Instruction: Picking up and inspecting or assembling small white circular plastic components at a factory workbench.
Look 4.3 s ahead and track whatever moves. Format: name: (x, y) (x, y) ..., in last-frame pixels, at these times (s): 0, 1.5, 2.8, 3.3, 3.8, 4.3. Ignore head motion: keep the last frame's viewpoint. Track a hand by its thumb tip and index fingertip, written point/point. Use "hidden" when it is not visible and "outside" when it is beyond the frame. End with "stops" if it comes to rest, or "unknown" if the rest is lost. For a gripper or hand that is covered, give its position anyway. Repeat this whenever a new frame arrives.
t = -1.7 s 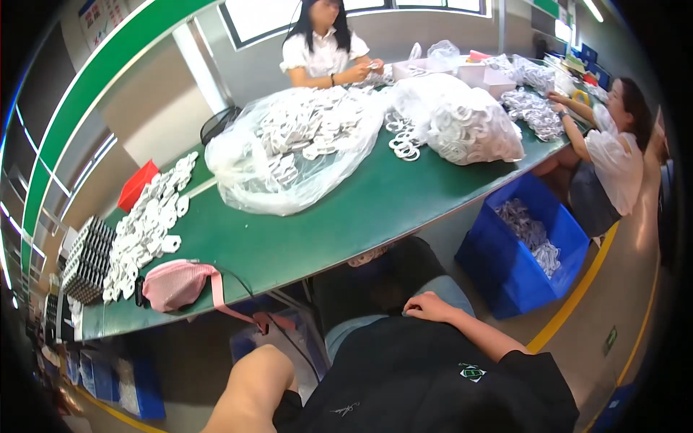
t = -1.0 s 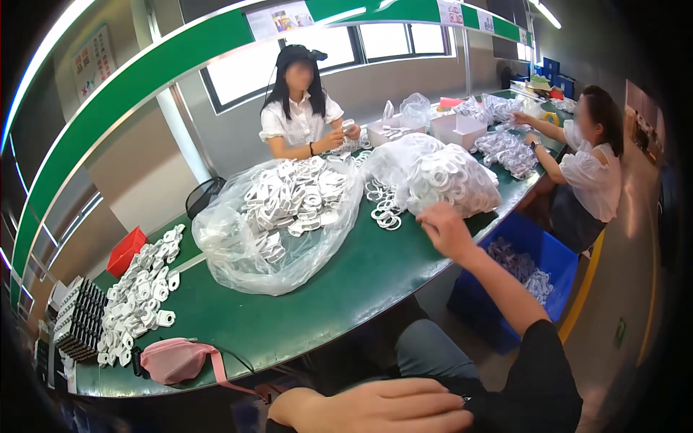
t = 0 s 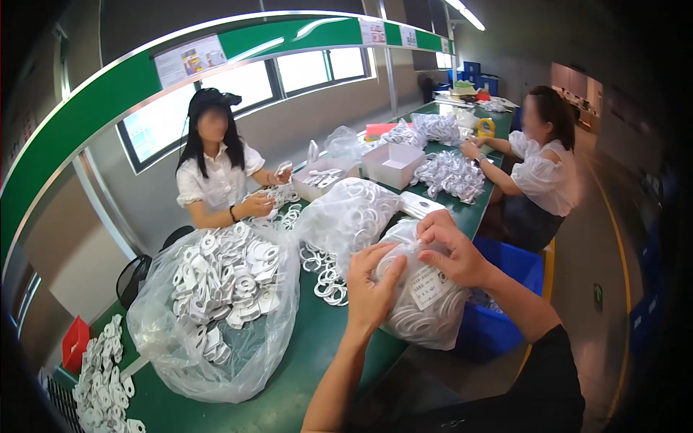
left hand: (403, 262)/(396, 248) (402, 258)/(396, 261) (411, 258)/(405, 245) (407, 262)/(405, 261) stops
right hand: (420, 258)/(425, 248) (424, 235)/(429, 234) (428, 246)/(431, 242) (430, 250)/(433, 246) (424, 260)/(423, 259) (424, 262)/(425, 257)

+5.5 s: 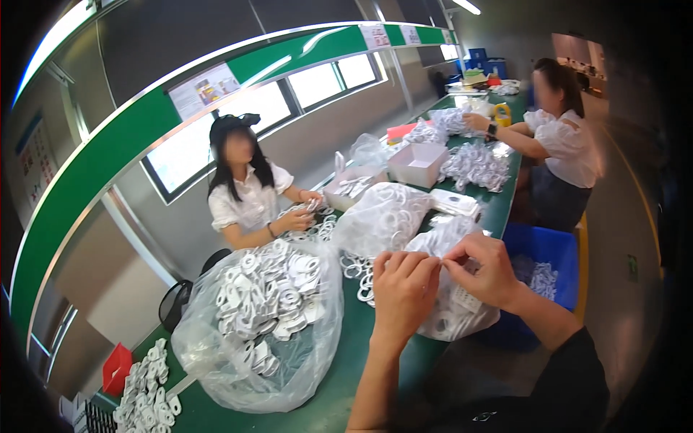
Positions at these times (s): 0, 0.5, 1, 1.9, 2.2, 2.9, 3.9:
left hand: (435, 269)/(437, 259) (432, 279)/(431, 277) (432, 274)/(430, 270) (441, 273)/(444, 267) (438, 273)/(437, 268) (437, 282)/(439, 273) (440, 278)/(434, 279)

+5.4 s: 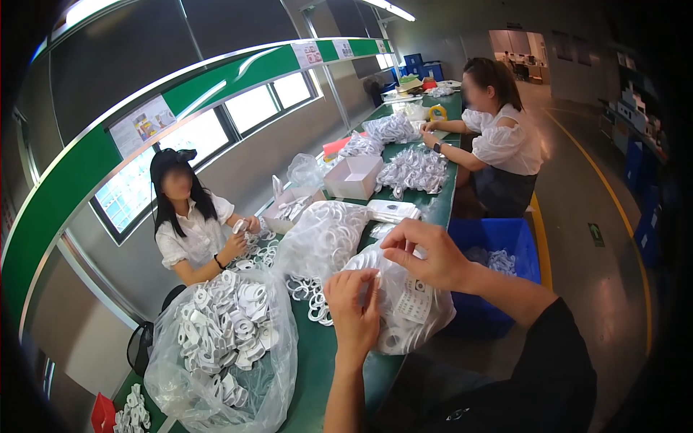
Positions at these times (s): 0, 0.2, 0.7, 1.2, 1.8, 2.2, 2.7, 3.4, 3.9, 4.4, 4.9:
left hand: (377, 282)/(375, 273) (376, 284)/(374, 277) (377, 280)/(375, 283) (378, 278)/(376, 283) (379, 278)/(377, 283) (388, 275)/(385, 277) (388, 279)/(384, 279) (390, 286)/(388, 280) (388, 279)/(383, 281) stops
right hand: (389, 258)/(391, 254) (391, 278)/(387, 270) (391, 272)/(396, 269) (395, 278)/(395, 272) (389, 279)/(392, 274) (404, 268)/(408, 269) (407, 274)/(405, 270) (393, 276)/(399, 268) (402, 274)/(402, 273) (406, 273)/(407, 269) (405, 278)/(408, 272)

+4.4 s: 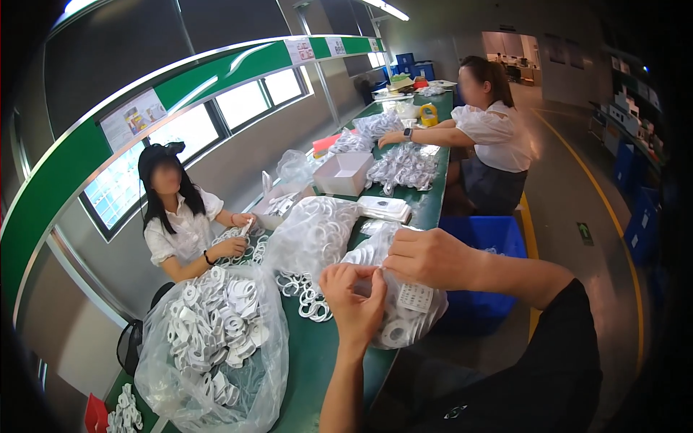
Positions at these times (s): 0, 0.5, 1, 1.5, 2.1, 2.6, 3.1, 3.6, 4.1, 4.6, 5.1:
left hand: (377, 274)/(371, 276) (382, 273)/(376, 276) (385, 273)/(380, 274) (388, 271)/(383, 273) (388, 274)/(385, 274) (387, 273)/(382, 274) (389, 278)/(385, 276) (394, 281)/(391, 272) (398, 279)/(397, 270) (389, 275)/(387, 273) (389, 275)/(386, 272)

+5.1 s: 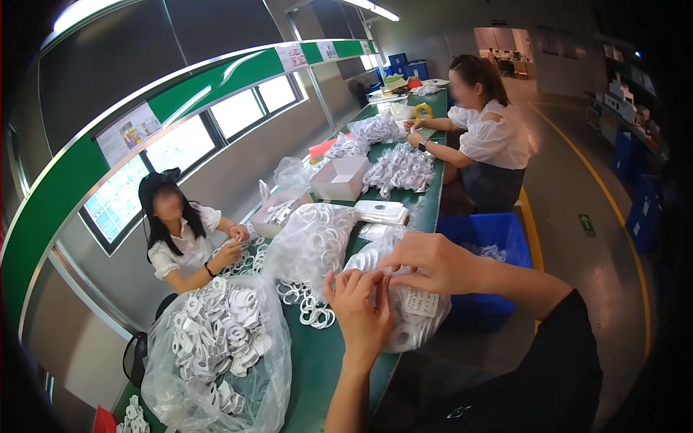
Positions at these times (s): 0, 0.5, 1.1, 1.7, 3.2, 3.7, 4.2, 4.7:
right hand: (398, 279)/(400, 270) (401, 272)/(407, 266) (401, 277)/(407, 270) (399, 279)/(404, 270) (400, 269)/(397, 263) (394, 268)/(391, 265) (391, 265)/(389, 264) (399, 266)/(395, 257)

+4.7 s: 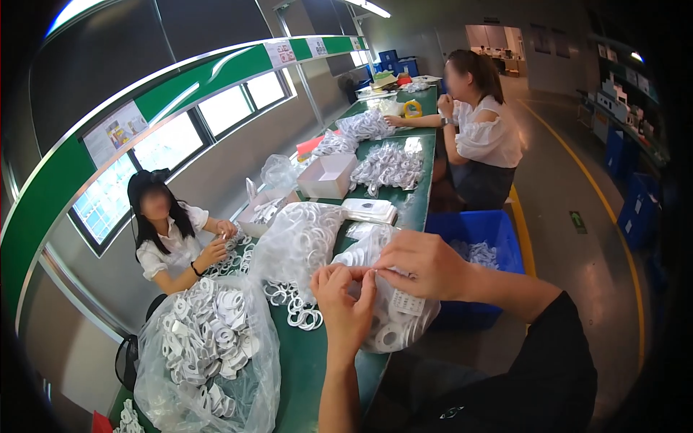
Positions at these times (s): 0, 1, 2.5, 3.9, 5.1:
right hand: (386, 269)/(382, 260) (392, 274)/(395, 268) (390, 270)/(387, 265) (393, 248)/(391, 251) (393, 262)/(400, 262)

